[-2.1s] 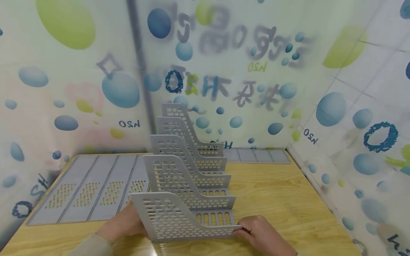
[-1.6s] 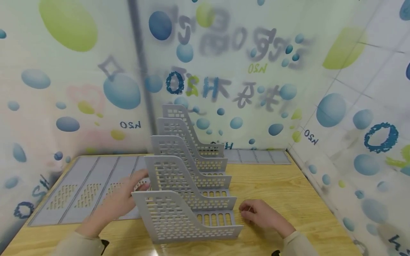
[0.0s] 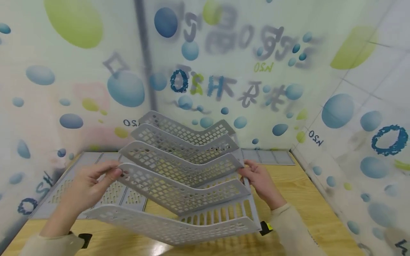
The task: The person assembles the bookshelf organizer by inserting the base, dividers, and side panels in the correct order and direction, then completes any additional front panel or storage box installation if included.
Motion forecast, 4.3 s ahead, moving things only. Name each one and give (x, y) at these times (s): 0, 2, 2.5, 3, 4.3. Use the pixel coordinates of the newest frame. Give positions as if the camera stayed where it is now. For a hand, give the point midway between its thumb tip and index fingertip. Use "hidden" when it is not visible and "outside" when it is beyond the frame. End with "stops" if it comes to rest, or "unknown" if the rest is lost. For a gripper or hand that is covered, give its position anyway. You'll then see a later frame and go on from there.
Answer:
gray file organizer with perforated dividers: (183, 181) (257, 178) (263, 177) (265, 178) (259, 180)
large gray vented back panel: (96, 185) hidden (144, 205) (159, 201) (164, 193)
right hand: (234, 167) (283, 142) (292, 141) (296, 139) (246, 201)

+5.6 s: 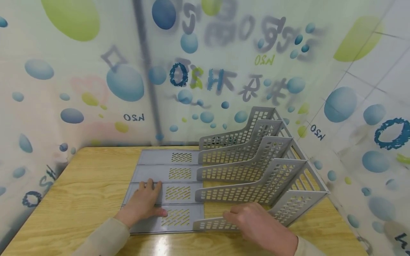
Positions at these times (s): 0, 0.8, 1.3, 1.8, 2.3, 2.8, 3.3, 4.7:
left hand: (160, 199) (181, 197) (189, 200) (189, 195) (194, 178) (192, 176) (195, 159) (196, 144)
right hand: (237, 220) (269, 174) (288, 149) stops

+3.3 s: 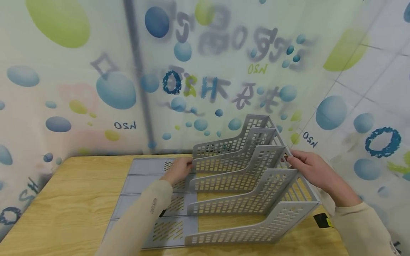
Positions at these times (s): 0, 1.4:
left hand: (189, 167) (190, 151)

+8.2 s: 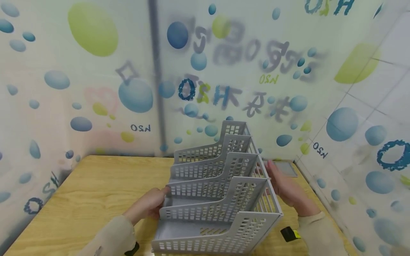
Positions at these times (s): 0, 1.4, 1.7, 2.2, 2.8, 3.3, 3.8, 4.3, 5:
gray file organizer with perforated dividers: (221, 193) (202, 179) (198, 182) (196, 185) (198, 185) (197, 187) (194, 192) stops
large gray vented back panel: (195, 217) (165, 165) (166, 160) (179, 152) (185, 154) (192, 153) stops
left hand: (165, 195) (134, 143) (141, 135) (148, 132) (151, 136) (148, 130) (152, 129) (153, 136) (156, 139)
right hand: (256, 162) (251, 182) (242, 195) (224, 233) (254, 182) (256, 214) (250, 137) (227, 127) (228, 138)

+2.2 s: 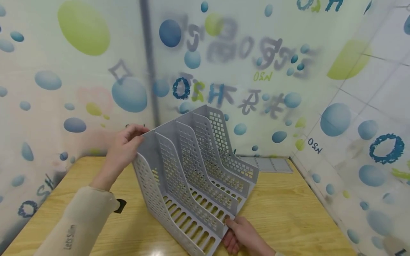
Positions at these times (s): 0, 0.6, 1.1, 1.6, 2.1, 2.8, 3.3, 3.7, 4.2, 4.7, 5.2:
gray file organizer with perforated dividers: (192, 183) (194, 184) (193, 186) (191, 190) (190, 189) (190, 190) (191, 189) (191, 190) stops
large gray vented back panel: (174, 151) (181, 152) (187, 151) (190, 152) (190, 151) (190, 153) stops
left hand: (143, 131) (145, 136) (143, 130) (147, 128) (148, 135) (151, 139) (152, 138) (158, 129) (177, 135) (178, 137) (175, 128)
right hand: (220, 231) (250, 179) (252, 210) (244, 135) (222, 125) (223, 136) (227, 138) (227, 134) (201, 132) (204, 137) (212, 128)

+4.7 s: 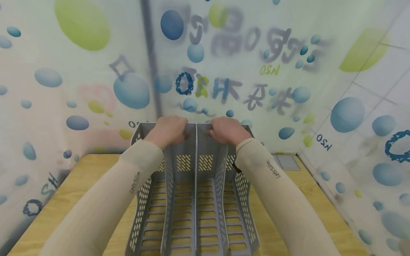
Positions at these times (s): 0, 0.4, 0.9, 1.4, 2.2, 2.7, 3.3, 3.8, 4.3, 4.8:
gray file organizer with perforated dividers: (194, 190) (194, 191) (194, 191) (182, 187) (173, 189) (169, 191) (182, 193) stops
large gray vented back panel: (195, 151) (195, 152) (195, 153) (177, 152) (157, 157) (146, 162) (151, 169) (145, 171) (142, 176) (142, 177)
narrow gray front panel: (287, 162) (287, 162) (287, 162) (264, 163) (271, 178) (259, 191) (243, 207) (243, 204) (252, 196) (252, 196)
left hand: (182, 135) (178, 126) (148, 125) (123, 127) (98, 141) (84, 156) (120, 166) (146, 135) (143, 143) (143, 143)
right hand: (208, 134) (217, 125) (245, 130) (253, 160) (262, 193) unknown

